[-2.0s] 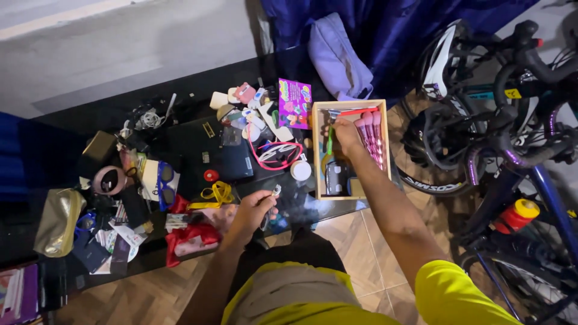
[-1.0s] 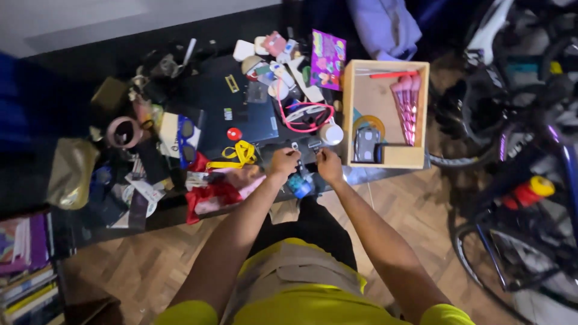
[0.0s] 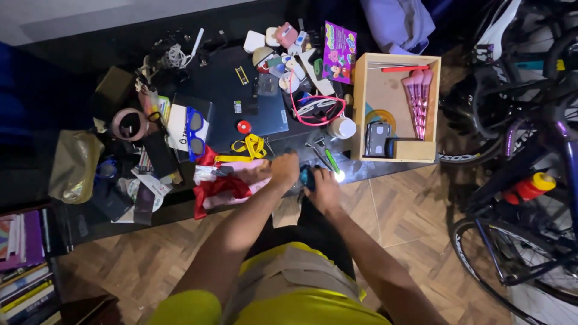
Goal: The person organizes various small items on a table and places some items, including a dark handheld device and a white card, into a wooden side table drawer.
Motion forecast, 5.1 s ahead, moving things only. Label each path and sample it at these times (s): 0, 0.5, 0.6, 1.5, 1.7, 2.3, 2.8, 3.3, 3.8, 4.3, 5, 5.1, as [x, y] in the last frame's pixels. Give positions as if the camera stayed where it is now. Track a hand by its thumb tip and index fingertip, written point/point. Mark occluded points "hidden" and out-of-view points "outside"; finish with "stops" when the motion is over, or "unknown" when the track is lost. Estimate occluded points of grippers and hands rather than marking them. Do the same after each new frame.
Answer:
small blue and black gadget: [306, 177] [330, 176] [332, 171] [398, 137] [413, 129] stops
bunch of pink makeup brushes: [418, 100] [418, 100] [418, 100] [418, 100] [420, 80] [416, 78] [347, 94] [301, 155] [307, 150] stops
bunch of metal straws: [384, 65] [384, 65] [384, 65] [384, 65] [384, 65] [384, 65] [384, 65] [384, 65] [384, 65] [382, 64] [378, 64] [401, 47]
left hand: [298, 163]/[294, 162] [306, 157]/[309, 154] [319, 171]/[327, 157] [352, 162]/[355, 152] [352, 161]/[355, 152] [330, 149]/[332, 140] [314, 151]/[310, 135] [305, 161]/[300, 159] [307, 154]/[299, 152] [305, 151]/[301, 149] [325, 136]/[324, 132] [342, 125]/[339, 119]
right hand: [305, 190]/[312, 170] [328, 180]/[332, 170] [333, 175]/[340, 166] [416, 120]/[426, 115] [411, 93]/[423, 94] [410, 78]/[433, 81] [334, 114]/[342, 116] [294, 155]/[300, 150] [399, 77]/[394, 69] [377, 74]/[377, 61] [384, 74]/[384, 64] [403, 47]/[405, 42]

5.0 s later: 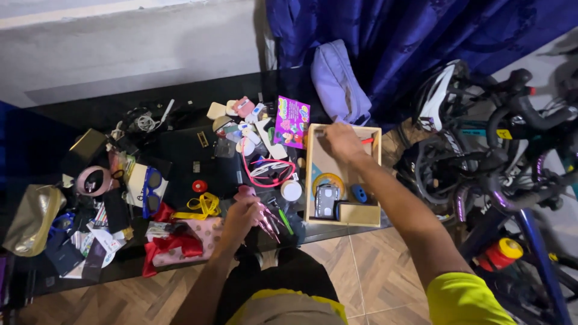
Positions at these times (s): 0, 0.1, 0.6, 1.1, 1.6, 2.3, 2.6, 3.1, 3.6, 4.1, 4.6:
bunch of metal straws: [324, 135] [335, 125] [314, 153] [284, 175] [272, 185] [56, 279] outside outside outside outside outside
thin metal straw-cleaning brush: hidden hidden hidden [311, 154] [314, 164] [51, 272] outside outside outside hidden hidden
left hand: [260, 204]/[262, 200] [273, 195]/[273, 188] [312, 173]/[314, 176] [280, 194]/[287, 196] [273, 202]/[280, 201] [66, 307]/[79, 296] outside outside outside outside outside
right hand: [329, 144]/[328, 136] [335, 126]/[336, 122] [324, 142]/[318, 143] [305, 154]/[310, 151] [324, 142]/[320, 142] [51, 275]/[50, 276] outside outside outside outside outside

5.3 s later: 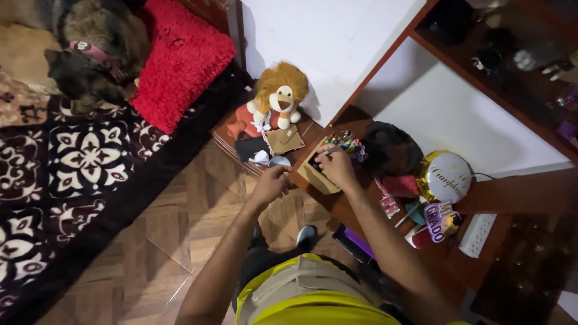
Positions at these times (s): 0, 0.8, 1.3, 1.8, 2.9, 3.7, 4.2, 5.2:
left hand: [285, 175]/[292, 171] [333, 165]/[326, 153] [341, 155]/[335, 156] [340, 171]/[338, 164] outside outside outside outside
right hand: [322, 156]/[318, 151] [372, 161]/[367, 156] [379, 198]/[375, 193] [344, 236]/[346, 233] outside outside outside outside

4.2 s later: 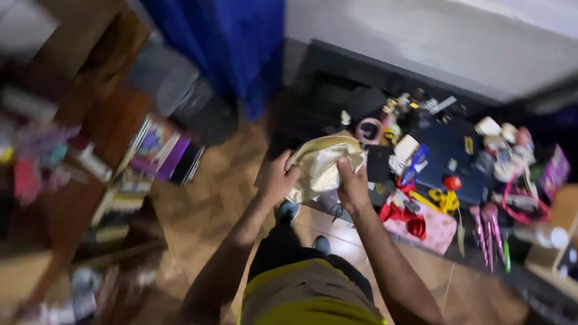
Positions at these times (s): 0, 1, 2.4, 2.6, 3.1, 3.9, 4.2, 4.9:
shiny gold pouch: [325, 166] [200, 282] [157, 247] [169, 243] [174, 224] [55, 198] [60, 200] [60, 200]
left hand: [294, 171]/[297, 155] [173, 311]/[161, 301] [125, 264]/[139, 265] [142, 265]/[151, 263] [150, 249]/[158, 248] [102, 270]/[103, 265] [116, 272]/[121, 263] [268, 277]/[258, 280]
right hand: [339, 154]/[345, 145] [225, 262]/[226, 251] [164, 227]/[167, 225] [173, 221]/[176, 218] [183, 197]/[183, 190] [91, 196]/[83, 175] [137, 204]/[130, 183] [325, 260]/[329, 260]

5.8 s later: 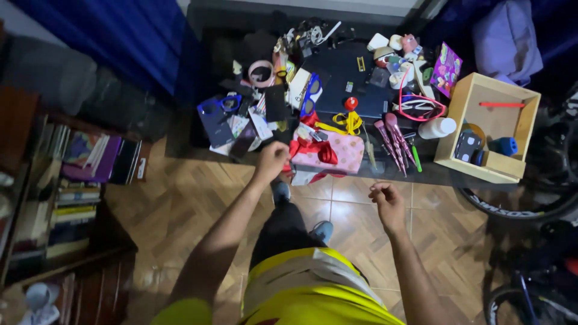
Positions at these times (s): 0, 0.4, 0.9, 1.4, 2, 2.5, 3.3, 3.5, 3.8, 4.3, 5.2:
thin silver chain: hidden hidden [287, 115] [312, 115] [346, 139] [306, 130] [79, 147] [50, 143] [48, 120] [37, 102] outside
left hand: [286, 150]/[289, 149] [297, 106]/[300, 112] [293, 127]/[294, 135] [291, 173]/[292, 173] [304, 169]/[305, 166] [259, 168]/[258, 163] [52, 199]/[64, 199] [51, 183]/[59, 182] [67, 146]/[75, 148] [56, 123]/[63, 128] outside
right hand: [375, 189]/[374, 188] [369, 173]/[369, 169] [325, 140]/[323, 138] [329, 110]/[326, 103] [400, 105]/[409, 92] [360, 93]/[371, 76] [100, 82]/[99, 77] [39, 91]/[39, 88] [22, 92]/[20, 91] [9, 80]/[10, 77] [33, 59]/[35, 57]

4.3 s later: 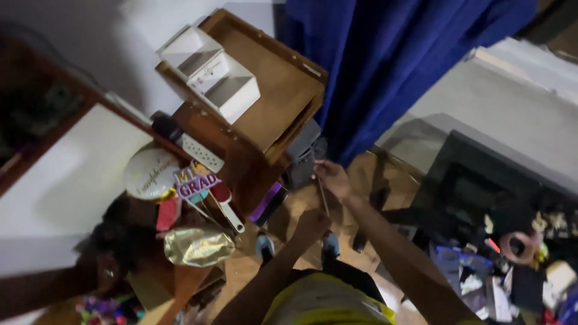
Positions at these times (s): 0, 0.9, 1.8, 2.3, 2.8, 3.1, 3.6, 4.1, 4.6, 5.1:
thin silver chain: [322, 194] [301, 140] [298, 130] hidden hidden hidden hidden hidden hidden hidden
left hand: [328, 220]/[328, 224] [278, 135]/[278, 136] [282, 140]/[280, 141] [282, 138]/[279, 139] [261, 149]/[257, 142] [265, 159]/[262, 147] [262, 151]/[257, 139] [257, 146]/[250, 135] stops
right hand: [314, 168]/[313, 163] [320, 144]/[320, 142] [307, 121]/[314, 120] [311, 117]/[316, 120] [287, 129]/[295, 129] [284, 127]/[296, 140] [291, 123]/[309, 144] [273, 159]/[280, 155] [274, 152]/[276, 162] [267, 160]/[262, 154]

